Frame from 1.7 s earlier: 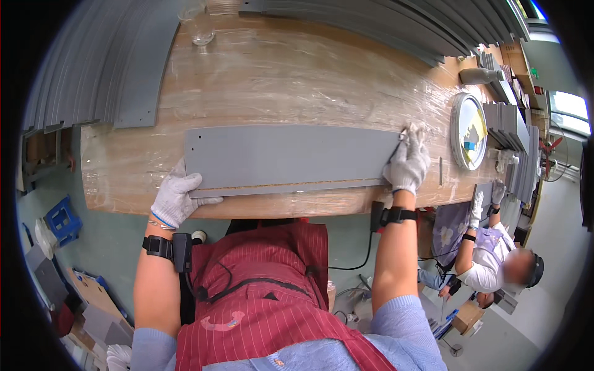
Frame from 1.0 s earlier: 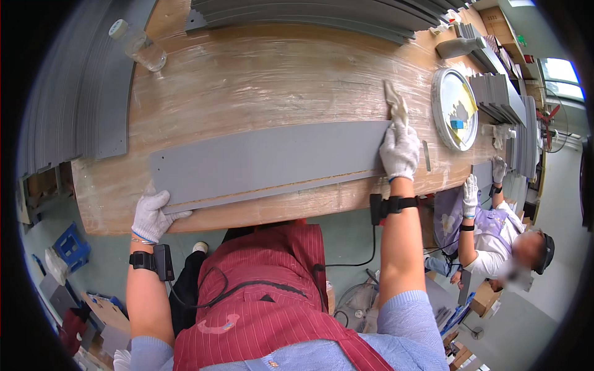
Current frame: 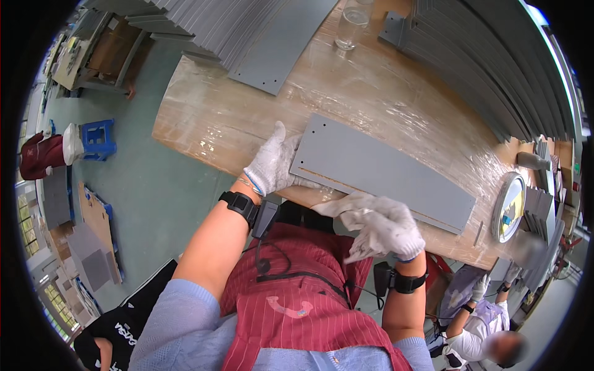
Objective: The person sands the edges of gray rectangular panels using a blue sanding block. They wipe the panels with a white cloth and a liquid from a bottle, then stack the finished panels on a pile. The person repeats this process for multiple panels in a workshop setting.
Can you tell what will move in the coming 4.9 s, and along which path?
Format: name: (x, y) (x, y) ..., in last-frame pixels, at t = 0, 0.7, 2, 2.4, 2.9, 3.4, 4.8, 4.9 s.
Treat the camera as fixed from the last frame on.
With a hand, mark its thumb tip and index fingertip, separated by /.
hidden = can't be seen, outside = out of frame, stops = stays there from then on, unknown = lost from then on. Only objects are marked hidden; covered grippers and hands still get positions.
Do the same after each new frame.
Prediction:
gray grooved rectangular panel: (394, 179) (399, 182) (421, 151) (425, 167) (422, 162) (424, 164) (432, 192) (429, 189)
white cloth: (362, 221) (471, 161) stops
left hand: (277, 119)/(315, 136) (309, 139)/(311, 136) (349, 105)/(346, 109) (359, 124)/(352, 124) (356, 116)/(354, 119) (350, 119)/(351, 126) (345, 129)/(338, 136) (342, 129)/(335, 137)
right hand: (370, 214)/(358, 204) (414, 240)/(420, 228) unknown

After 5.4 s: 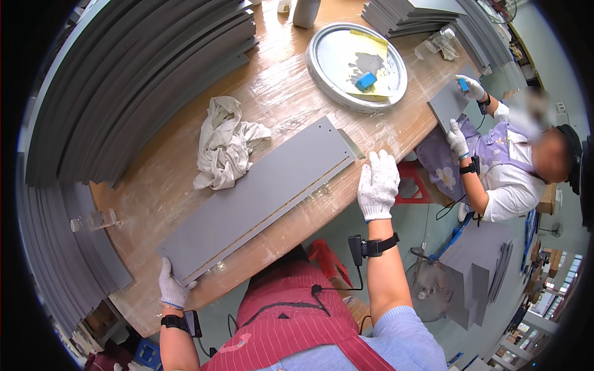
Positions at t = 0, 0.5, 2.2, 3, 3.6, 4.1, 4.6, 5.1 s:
gray grooved rectangular panel: (260, 197) (253, 211) (227, 217) (112, 282) (82, 307) (81, 305) (80, 306) (86, 312)
blue sanding block: (366, 82) (366, 82) (209, 173) (87, 305) (107, 362) (100, 362) (104, 361) (113, 370)
left hand: (163, 257)/(177, 256) (157, 268)/(171, 267) (154, 269)/(174, 256) (128, 301)/(100, 264) (123, 339)/(83, 300) (127, 340)/(85, 302) stops
right hand: (366, 166)/(374, 153) (372, 122)/(379, 114) (212, 166)/(212, 161) (98, 325)/(68, 264) (127, 362)/(94, 354) (120, 361)/(91, 357) (129, 361)/(94, 355) (130, 366)/(96, 362)

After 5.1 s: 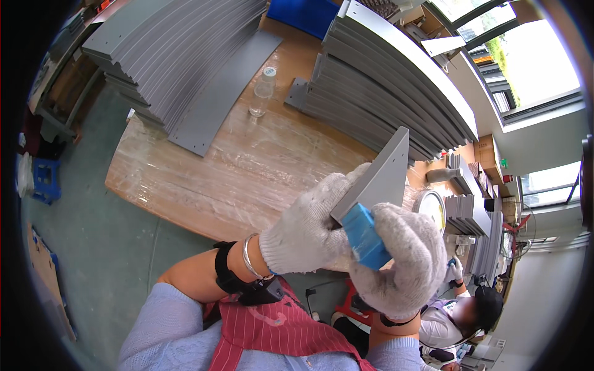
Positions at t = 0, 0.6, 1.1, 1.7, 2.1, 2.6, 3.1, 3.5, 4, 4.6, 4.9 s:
gray grooved rectangular panel: (383, 179) (388, 186) (378, 229) (357, 235) (338, 215) (323, 210) (330, 216) (328, 215) (316, 214) (321, 217) (308, 207)
blue sanding block: (366, 237) (359, 233) (483, 187) (445, 207) (432, 202) (407, 200) (411, 230) (402, 221) (402, 221) (403, 244) (400, 237)
left hand: (357, 228)/(371, 171) (349, 244)/(361, 185) (324, 251)/(345, 218) (315, 256)/(337, 224) (299, 237)/(308, 198) (286, 236)/(290, 198) (264, 222)/(259, 180) (259, 218)/(257, 171) (235, 194)/(247, 167) (240, 191)/(247, 164) (247, 211)/(247, 178)
right hand: (356, 248)/(380, 211) (358, 243)/(384, 204) (463, 209)/(495, 153) (437, 215)/(462, 166) (412, 211)/(456, 181) (386, 203)/(428, 182) (403, 228)/(420, 223) (397, 223)/(415, 217) (397, 223)/(414, 218) (406, 244)/(407, 244) (401, 237)/(400, 232)

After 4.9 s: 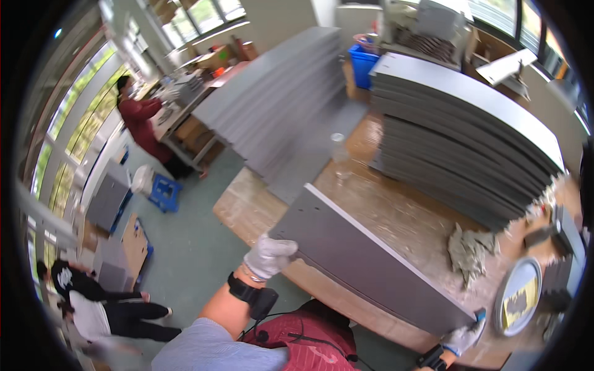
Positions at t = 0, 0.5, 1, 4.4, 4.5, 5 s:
gray grooved rectangular panel: (367, 264) (306, 228) (213, 235) (215, 268) (218, 266) (210, 241)
blue sanding block: (479, 317) (451, 293) (347, 209) (416, 237) (418, 266) (189, 95)
left hand: (291, 246)/(302, 223) (288, 240)/(299, 228) (223, 250)/(229, 234) (193, 278)/(198, 260) (193, 277)/(198, 258) (195, 255)/(200, 236)
right hand: (480, 316)/(482, 311) (474, 253)/(470, 238) (368, 217)/(347, 196) (416, 278)/(438, 190) (404, 300)/(428, 206) (185, 106)/(193, 75)

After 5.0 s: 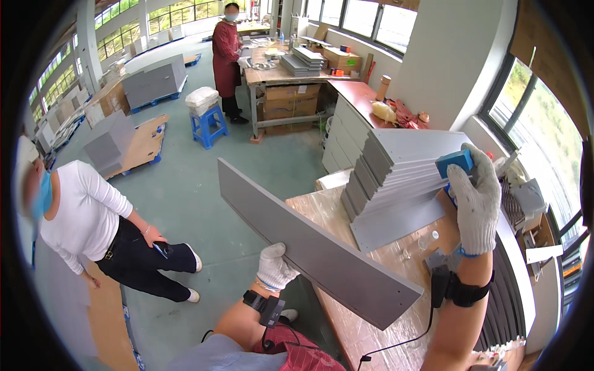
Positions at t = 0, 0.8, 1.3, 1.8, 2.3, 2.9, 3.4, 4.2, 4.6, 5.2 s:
gray grooved rectangular panel: (306, 246) (278, 210) (313, 221) (367, 314) (388, 342) (386, 345) (386, 340) (392, 341) (401, 337) (438, 330)
blue sanding block: (455, 164) (448, 101) (513, 294) hidden outside outside outside outside outside outside
left hand: (279, 247)/(294, 232) (258, 215)/(273, 205) (292, 223)/(307, 214) (349, 281)/(362, 277) (382, 318)/(391, 318) (382, 316)/(391, 317) (383, 312)/(393, 313) (389, 312)/(398, 314) (396, 312)/(404, 315) (421, 310)/(425, 311)
right hand: (454, 174)/(464, 152) (449, 108)/(447, 97) unknown

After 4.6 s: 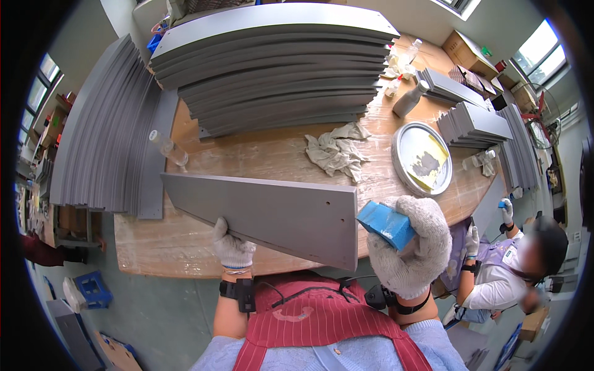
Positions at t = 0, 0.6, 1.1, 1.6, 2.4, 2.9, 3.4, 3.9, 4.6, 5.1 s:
gray grooved rectangular panel: (260, 213) (271, 167) (278, 158) (274, 168) (286, 202) (277, 217) (277, 217) (280, 217) (255, 214) (231, 219)
blue sanding block: (387, 224) (391, 243) (402, 210) (414, 219) (392, 178) (382, 190) (385, 179) (366, 194) (282, 236) (205, 274)
left hand: (218, 216)/(230, 203) (219, 191)/(225, 184) (225, 188)/(228, 186) (231, 191)/(233, 188) (120, 283)/(138, 241) (174, 253)/(177, 244) (169, 247)/(174, 239) (172, 240)/(176, 233) (180, 229)/(186, 216) (185, 231)/(196, 216)
right hand: (367, 230)/(399, 201) (376, 251)/(402, 226) (379, 222)/(422, 201) (411, 227)/(418, 203) (402, 178)/(390, 169) (387, 187)/(383, 183) (381, 179)/(391, 174) (361, 197)/(373, 187) (282, 238)/(295, 223) (205, 282)/(204, 264)

